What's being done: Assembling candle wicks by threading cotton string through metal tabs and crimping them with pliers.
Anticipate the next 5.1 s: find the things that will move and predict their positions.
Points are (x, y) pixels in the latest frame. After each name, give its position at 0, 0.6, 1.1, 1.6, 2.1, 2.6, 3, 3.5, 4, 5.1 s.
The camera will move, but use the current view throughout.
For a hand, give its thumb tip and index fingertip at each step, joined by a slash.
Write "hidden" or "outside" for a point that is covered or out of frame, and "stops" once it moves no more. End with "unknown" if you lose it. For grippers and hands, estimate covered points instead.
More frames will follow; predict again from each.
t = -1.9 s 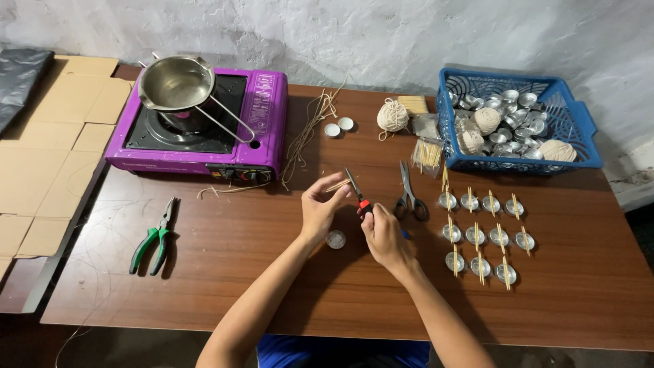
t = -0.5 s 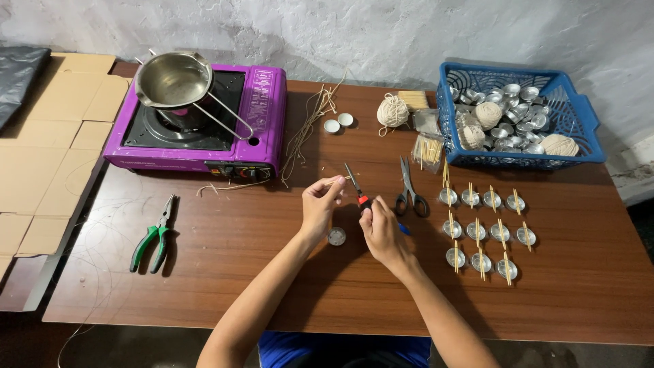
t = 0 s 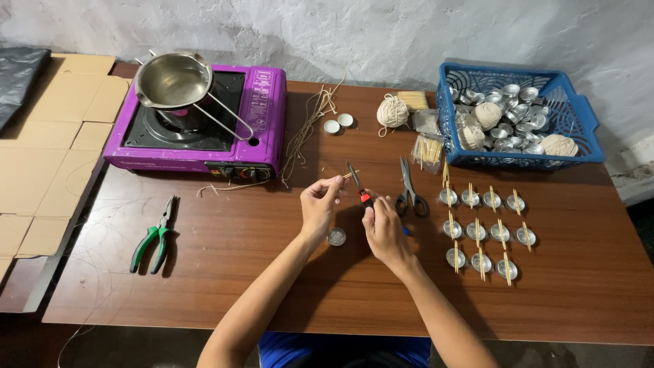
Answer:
red-handled needle-nose pliers: (364, 194) (363, 194) (362, 195) (361, 194) (362, 195) (361, 193) (362, 194) (364, 192) (370, 164) (367, 167)
wooden toothpick wick holder: (347, 176) (348, 175) (349, 175) (348, 175) (349, 175) (350, 175) (349, 176) (340, 172) (324, 162) (342, 207)
left hand: (342, 178)/(343, 177) (344, 177)/(344, 175) (344, 178)/(344, 174) (343, 178)/(343, 175) (343, 177)/(344, 175) (344, 178)/(344, 175) (344, 178)/(345, 176) (333, 173)/(337, 175) (318, 166)/(319, 168) (300, 183)/(293, 177)
right hand: (364, 203)/(368, 212) (367, 208)/(369, 214) (366, 209)/(367, 214) (365, 208)/(368, 213) (365, 209)/(370, 211) (365, 208)/(366, 210) (366, 209)/(368, 215) (367, 204)/(368, 206) (370, 178)/(379, 176) (351, 208)/(351, 205)

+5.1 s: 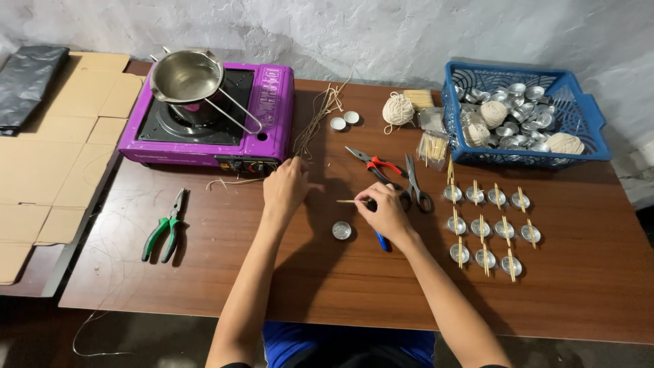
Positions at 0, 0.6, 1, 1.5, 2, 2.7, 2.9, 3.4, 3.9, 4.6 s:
long waxed cotton string: (255, 180) (260, 182) (256, 184) (249, 191) (275, 188) (312, 163) (317, 166) (323, 169) (327, 162) (332, 173)
left hand: (307, 177)/(301, 172) (289, 183)/(287, 183) (297, 188)/(292, 184) (282, 184)/(277, 185) (317, 167)/(315, 165) (322, 160)/(325, 158) (329, 159)/(333, 158) (319, 171)/(317, 167) (350, 169)/(352, 168) (346, 182)/(348, 177)
right hand: (358, 202)/(357, 199) (364, 201)/(365, 197) (371, 200)/(373, 197) (375, 199)/(377, 198) (378, 202)/(380, 200) (376, 202)/(383, 184) (362, 174)/(369, 144) (364, 174)/(365, 173) (384, 176)/(386, 165) (404, 204)/(423, 194)

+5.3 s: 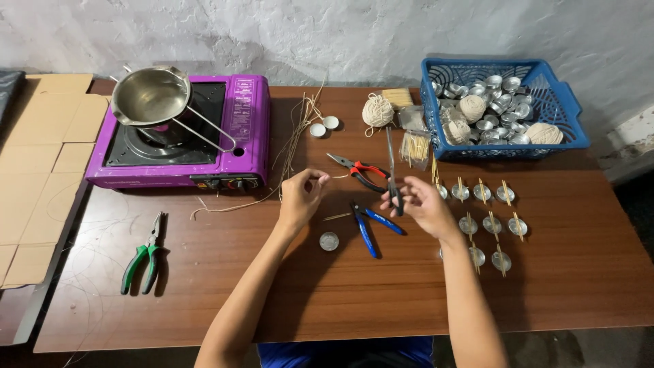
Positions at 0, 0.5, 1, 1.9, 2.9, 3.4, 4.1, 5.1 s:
black-handled scissors: (393, 184) (362, 199) (361, 202) (363, 204) (366, 196) (408, 181) (403, 181) (398, 184)
long waxed cotton string: (319, 179) (323, 177) (325, 187) (329, 188) (314, 170) (292, 168) stops
left hand: (327, 179)/(325, 179) (335, 179)/(333, 182) (345, 185)/(340, 191) (348, 189)/(342, 198) (330, 170)/(324, 167) (330, 180)/(327, 172) (349, 181)/(344, 176) (319, 184)/(321, 180)
right hand: (391, 200)/(391, 182) (361, 216)/(354, 212) (349, 213)/(351, 215) (350, 213)/(351, 215) (358, 209)/(361, 206) (400, 200)/(416, 187) (401, 203)/(413, 188) (352, 218)/(348, 210)

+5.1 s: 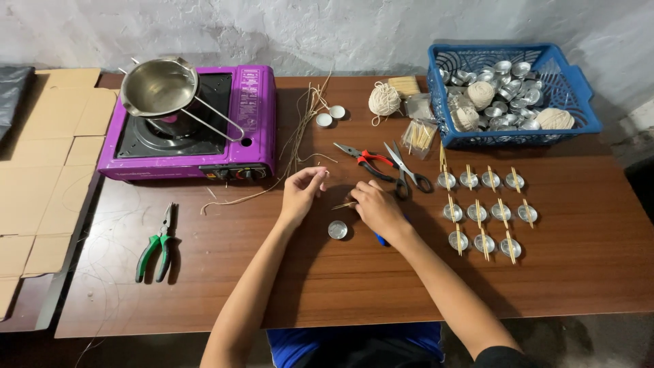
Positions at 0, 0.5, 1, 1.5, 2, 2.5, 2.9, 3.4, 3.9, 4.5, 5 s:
wooden toothpick wick holder: (343, 205) (341, 203) (348, 189) (347, 188) (346, 188) (344, 191) (347, 189) stops
short piece of wick string: (324, 173) (324, 177) (335, 181) (335, 181) (334, 184) hidden hidden hidden hidden hidden (350, 188)
left hand: (325, 173)/(327, 169) (325, 175)/(327, 169) (336, 183)/(333, 176) (338, 187)/(335, 177) (338, 188)/(334, 176) (346, 192)/(343, 180) (344, 191)/(341, 181) (347, 196)/(350, 187) (346, 192)/(339, 180) (347, 192)/(329, 180) (349, 192)/(330, 177)
right hand: (358, 206)/(354, 199) (350, 208)/(357, 205) (355, 193)/(356, 192) (358, 190)/(355, 189) (356, 192)/(352, 191) (353, 193)/(349, 192) (355, 192)/(350, 190) (353, 191)/(350, 188) (354, 189)/(352, 186) (352, 190)/(350, 185) (358, 188)/(350, 184)

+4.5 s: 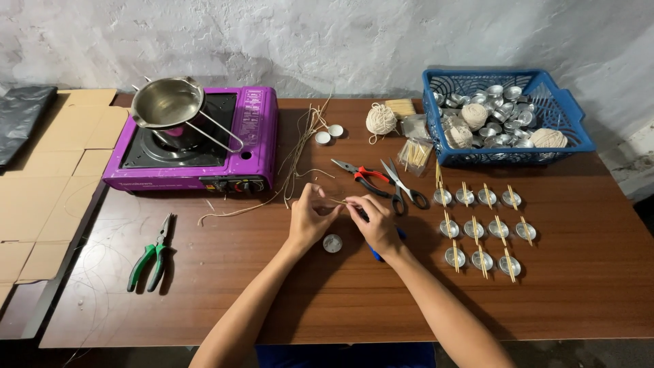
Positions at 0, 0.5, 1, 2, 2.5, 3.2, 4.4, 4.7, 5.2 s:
short piece of wick string: hidden (345, 202) (343, 208) (340, 216) hidden hidden hidden hidden hidden
left hand: (342, 206)/(324, 194) (344, 206)/(325, 191) (340, 204)/(333, 186) (345, 210)/(341, 209) (342, 207)/(340, 207) (343, 204)/(341, 203) (342, 202)/(343, 198) (344, 201)/(343, 196) (339, 197)/(337, 192)
right hand: (346, 203)/(345, 199) (352, 202)/(345, 197) (347, 209)/(342, 201) (346, 218)/(341, 211) (342, 214)/(342, 212) (344, 207)/(343, 208) (345, 208)/(345, 207) (347, 207)/(346, 207) (341, 210)/(346, 199)

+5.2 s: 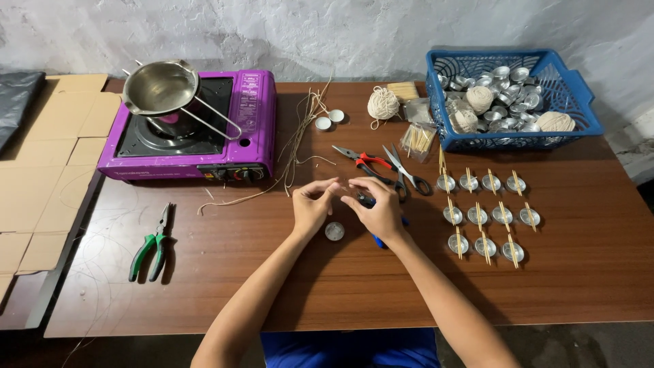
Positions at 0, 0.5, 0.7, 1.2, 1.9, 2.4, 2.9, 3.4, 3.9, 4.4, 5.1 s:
wooden toothpick wick holder: (342, 187) (344, 189) (342, 192) (340, 197) (340, 193) (340, 205) (341, 212) stops
short piece of wick string: hidden (341, 190) (340, 193) (340, 198) (337, 196) (340, 208) (338, 213) stops
left hand: (341, 183)/(339, 177) (337, 181)/(333, 177) (339, 184)/(335, 179) (336, 187)/(333, 182) (333, 190)/(330, 184) (331, 209)/(332, 199) (333, 214)/(336, 205) (333, 210)/(334, 205) stops
right hand: (343, 196)/(348, 185) (346, 196)/(347, 190) (346, 198)/(346, 194) (346, 204)/(344, 202) (345, 202)/(345, 195) (354, 211)/(351, 211) (353, 219)/(350, 222) (354, 216)/(352, 220) (354, 218)/(351, 222) (349, 219)/(349, 217) (350, 221)/(348, 216)

